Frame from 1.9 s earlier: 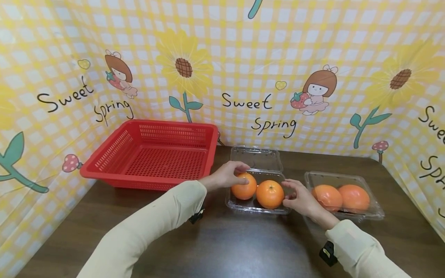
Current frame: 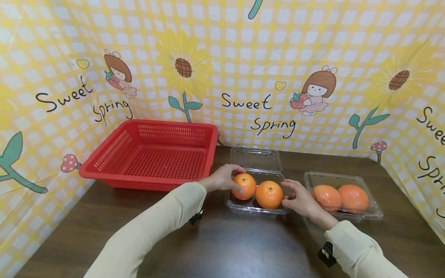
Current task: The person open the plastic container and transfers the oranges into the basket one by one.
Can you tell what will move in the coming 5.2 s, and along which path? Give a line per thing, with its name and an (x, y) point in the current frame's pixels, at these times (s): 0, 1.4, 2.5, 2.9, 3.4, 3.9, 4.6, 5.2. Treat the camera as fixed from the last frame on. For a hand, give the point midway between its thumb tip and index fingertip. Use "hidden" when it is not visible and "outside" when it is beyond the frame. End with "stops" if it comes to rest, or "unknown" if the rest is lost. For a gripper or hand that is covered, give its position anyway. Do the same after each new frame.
orange: (243, 186) (243, 186) (244, 183) (244, 180) (245, 176) (246, 171) (235, 150) (213, 129)
left hand: (237, 181) (237, 183) (237, 179) (236, 176) (237, 171) (239, 165) (229, 145) (206, 123)

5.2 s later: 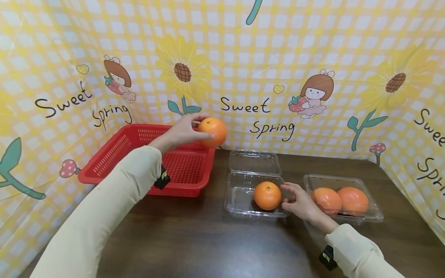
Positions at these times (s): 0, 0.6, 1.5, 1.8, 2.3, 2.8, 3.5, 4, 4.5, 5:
orange: (212, 132) (195, 128) (181, 133) (181, 140) (183, 147) (182, 148) (193, 160) stops
left hand: (205, 127) (190, 124) (176, 128) (176, 135) (177, 142) (177, 143) (176, 139) (184, 125) (197, 120) (215, 131)

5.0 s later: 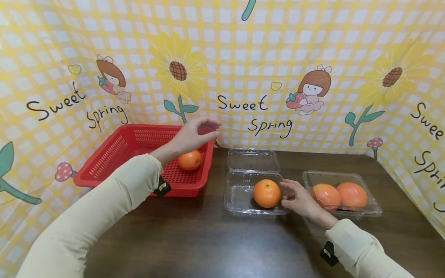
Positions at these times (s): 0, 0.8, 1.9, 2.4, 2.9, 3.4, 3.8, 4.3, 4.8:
left hand: (213, 130) (237, 156) (258, 180) (257, 184) (257, 186) (257, 187) stops

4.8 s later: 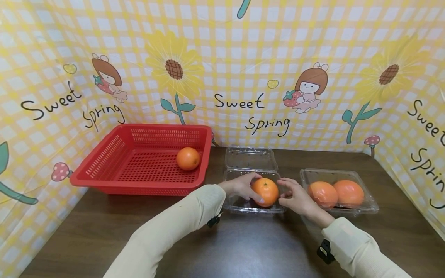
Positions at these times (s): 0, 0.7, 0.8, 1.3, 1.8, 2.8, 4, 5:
orange: (264, 192) (261, 188) (262, 186) (263, 177) (259, 167) (243, 153) (205, 123) (153, 120)
left hand: (255, 189) (252, 184) (252, 183) (253, 174) (249, 164) (233, 149) (194, 120) (144, 118)

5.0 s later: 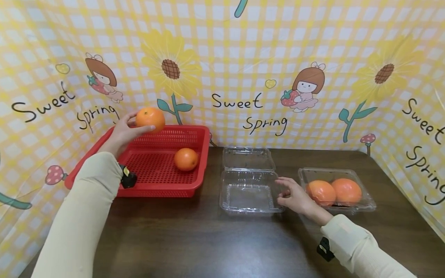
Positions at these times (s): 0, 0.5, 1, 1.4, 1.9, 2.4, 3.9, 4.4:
orange: (150, 121) (149, 126) (152, 134) (153, 140) (156, 145) (155, 146) (132, 176) (132, 176)
left hand: (140, 118) (141, 124) (145, 131) (147, 136) (149, 140) (148, 143) (152, 125) (160, 122)

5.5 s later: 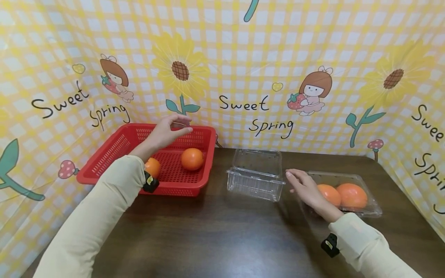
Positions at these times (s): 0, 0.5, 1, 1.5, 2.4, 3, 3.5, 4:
left hand: (185, 126) (201, 131) (230, 147) (262, 165) (318, 201) (314, 206) (312, 204) (311, 201)
right hand: (278, 171) (291, 166) (317, 164) (338, 170) (356, 185) (360, 193) (361, 197) (363, 204)

